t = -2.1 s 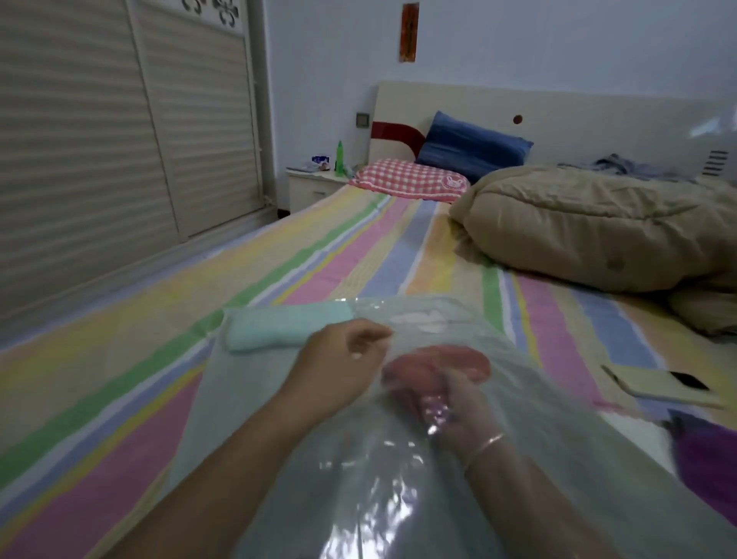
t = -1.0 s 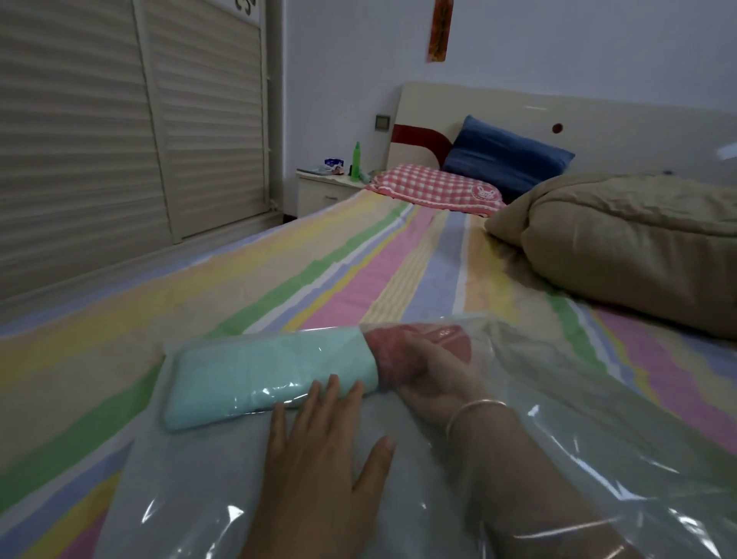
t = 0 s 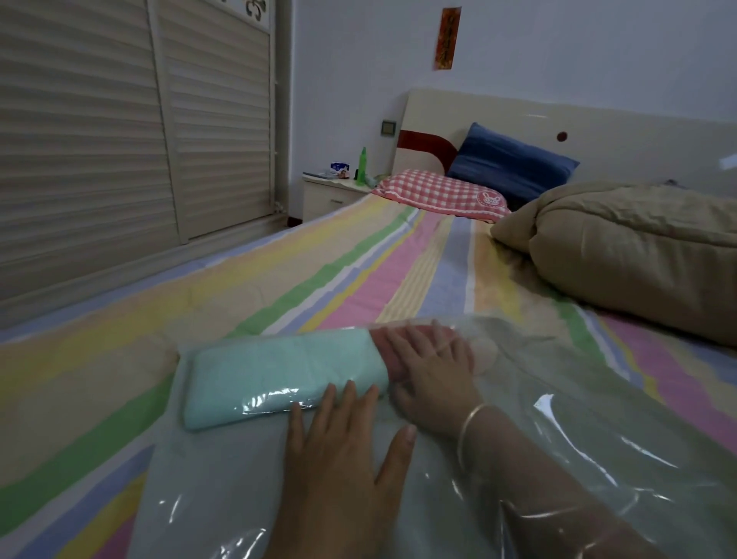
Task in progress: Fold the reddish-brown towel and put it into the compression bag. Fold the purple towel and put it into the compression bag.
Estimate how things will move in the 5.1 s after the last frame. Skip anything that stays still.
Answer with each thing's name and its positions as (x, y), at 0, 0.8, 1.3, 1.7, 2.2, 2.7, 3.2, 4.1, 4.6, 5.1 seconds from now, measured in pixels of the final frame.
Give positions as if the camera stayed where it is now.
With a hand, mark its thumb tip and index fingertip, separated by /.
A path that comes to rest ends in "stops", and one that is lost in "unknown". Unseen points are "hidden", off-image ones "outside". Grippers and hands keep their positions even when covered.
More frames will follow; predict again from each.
reddish-brown towel: (417, 349) (393, 348) stops
clear plastic compression bag: (409, 484) (412, 512) outside outside (414, 505) stops
left hand: (399, 414)/(373, 421) (392, 456)/(359, 406) unknown
right hand: (395, 386)/(385, 334) (474, 507)/(474, 456) unknown

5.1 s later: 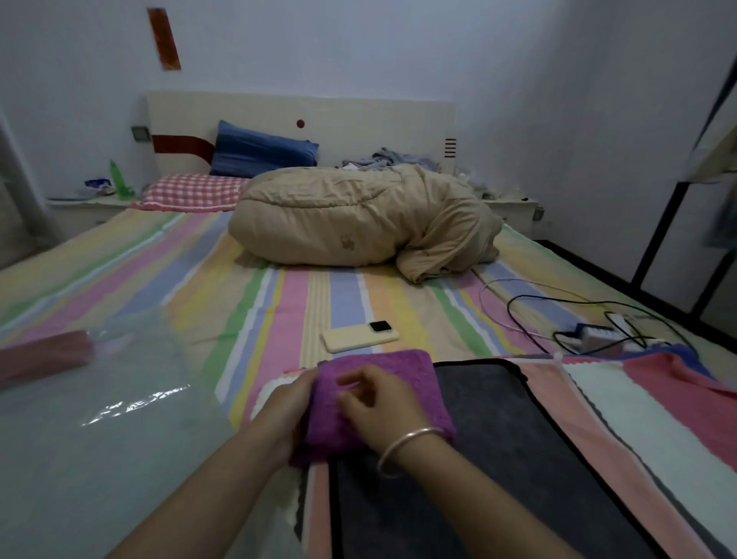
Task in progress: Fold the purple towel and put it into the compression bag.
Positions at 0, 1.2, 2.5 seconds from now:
purple towel: (378, 398) (362, 383) (333, 383)
left hand: (331, 372)/(332, 382) (326, 371)/(346, 356) (232, 510)/(240, 461)
right hand: (335, 394)/(334, 385) (360, 383)/(384, 324) (316, 382)/(324, 384)

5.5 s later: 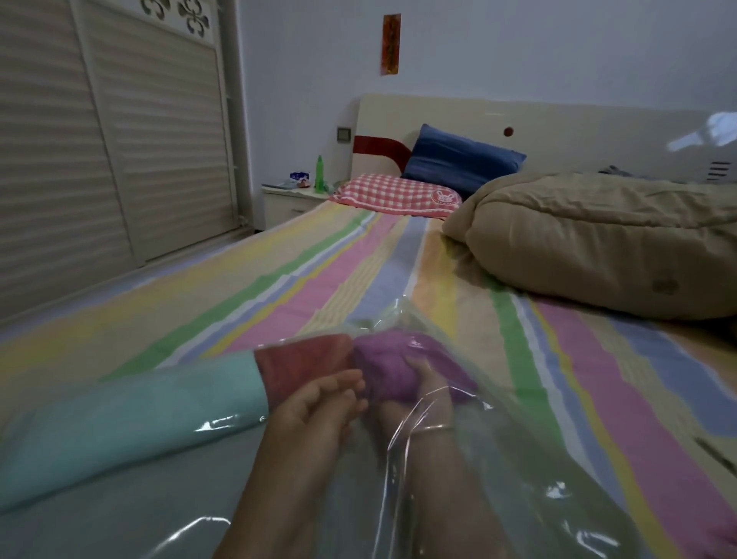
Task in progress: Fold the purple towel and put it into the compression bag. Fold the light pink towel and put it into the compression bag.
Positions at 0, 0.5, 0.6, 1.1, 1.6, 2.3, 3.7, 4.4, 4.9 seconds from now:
purple towel: hidden (367, 357) (366, 357) (384, 359) (376, 358) (384, 348) stops
lilac and gray towel with black trim: (726, 467) (726, 467) (726, 467) (726, 467) (726, 467) (726, 467) (726, 467) outside outside
clear plastic compression bag: (322, 490) (311, 485) (311, 483) (319, 489) (337, 487) (341, 536) outside outside outside
left hand: (351, 396)/(367, 381) (324, 399)/(340, 379) (324, 400)/(339, 380) (323, 403)/(339, 387) (317, 413)/(334, 396) (361, 441)/(364, 420) unknown

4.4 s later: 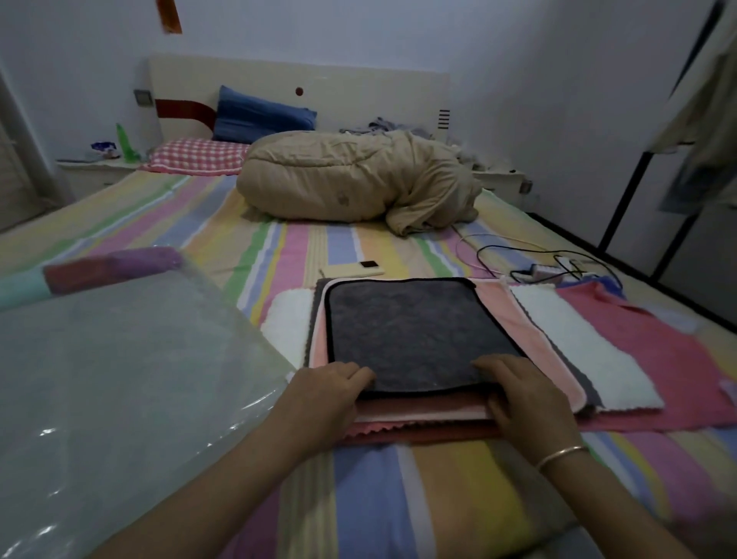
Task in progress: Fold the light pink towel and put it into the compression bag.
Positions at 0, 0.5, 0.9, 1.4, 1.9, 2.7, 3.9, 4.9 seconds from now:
lilac and gray towel with black trim: (417, 334) (420, 345) (420, 342) (413, 329) (410, 329) (393, 319) (366, 324) (291, 322)
left hand: (343, 403)/(362, 389) (323, 374)/(333, 367) (336, 334)/(337, 336) (338, 289)/(337, 294) (343, 292)/(331, 268) (379, 288)/(393, 288) (355, 309)/(360, 286) (135, 517)/(156, 424)
right hand: (496, 401)/(478, 371) (527, 402)/(517, 375) (496, 353)/(508, 356) (467, 302)/(471, 308) (460, 302)/(485, 298) (421, 283)/(419, 279) (359, 326)/(360, 314) (303, 333)/(296, 328)

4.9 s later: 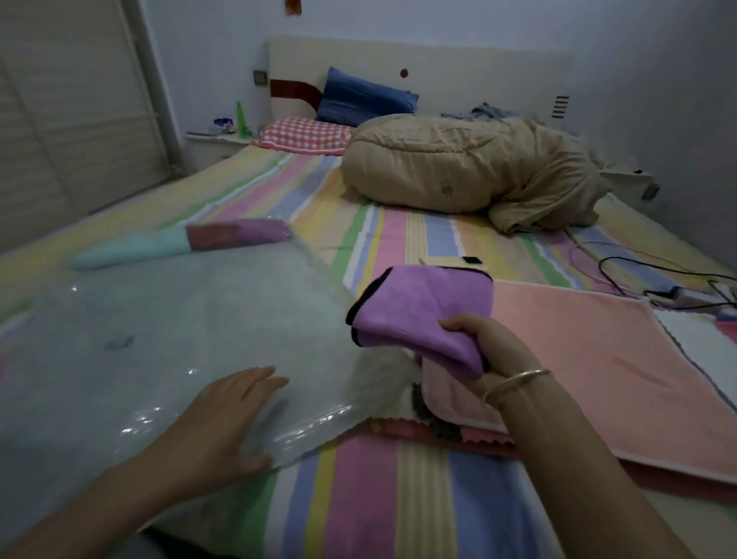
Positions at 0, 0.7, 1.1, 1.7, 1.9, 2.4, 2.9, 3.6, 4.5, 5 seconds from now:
lilac and gray towel with black trim: (423, 313) (298, 442) (290, 431) (272, 361) (209, 348) (186, 358) (144, 316) (131, 313) (125, 295) (122, 281)
clear plastic compression bag: (190, 346) (168, 357) (175, 348) (242, 353) (258, 354) (270, 355) (241, 340) (238, 337) (235, 333) (257, 354)
left hand: (268, 467)/(284, 386) (230, 360)/(238, 365) (265, 323)/(277, 330) (168, 309)/(183, 313) (43, 321)/(57, 313) (57, 358)/(50, 338) (67, 364)/(34, 338) (80, 356)/(100, 359) (77, 373)/(103, 350) (79, 368)/(97, 368)
right hand: (434, 326)/(427, 320) (306, 464)/(305, 446) (308, 447)/(302, 443) (266, 361)/(271, 365) (208, 353)/(206, 350) (162, 409)/(169, 336) (120, 333)/(127, 297) (107, 346)/(83, 305) (73, 323)/(81, 286) (134, 338)/(156, 310)

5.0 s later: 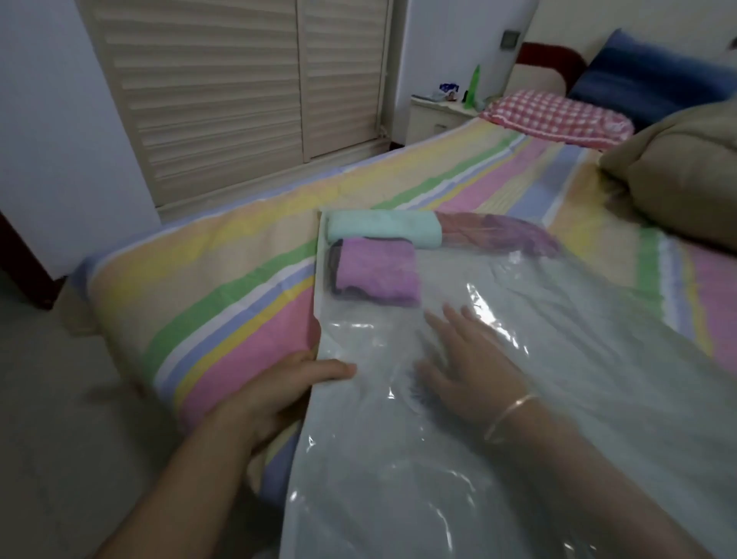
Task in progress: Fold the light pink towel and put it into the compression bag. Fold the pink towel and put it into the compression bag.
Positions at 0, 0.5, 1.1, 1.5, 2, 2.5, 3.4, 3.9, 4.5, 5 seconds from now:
clear plastic compression bag: (489, 398) (421, 380) (495, 344) stops
left hand: (359, 377)/(366, 375) (435, 370)/(412, 319) outside outside outside outside outside outside outside outside
right hand: (417, 359)/(425, 316) (560, 508)/(531, 470) unknown

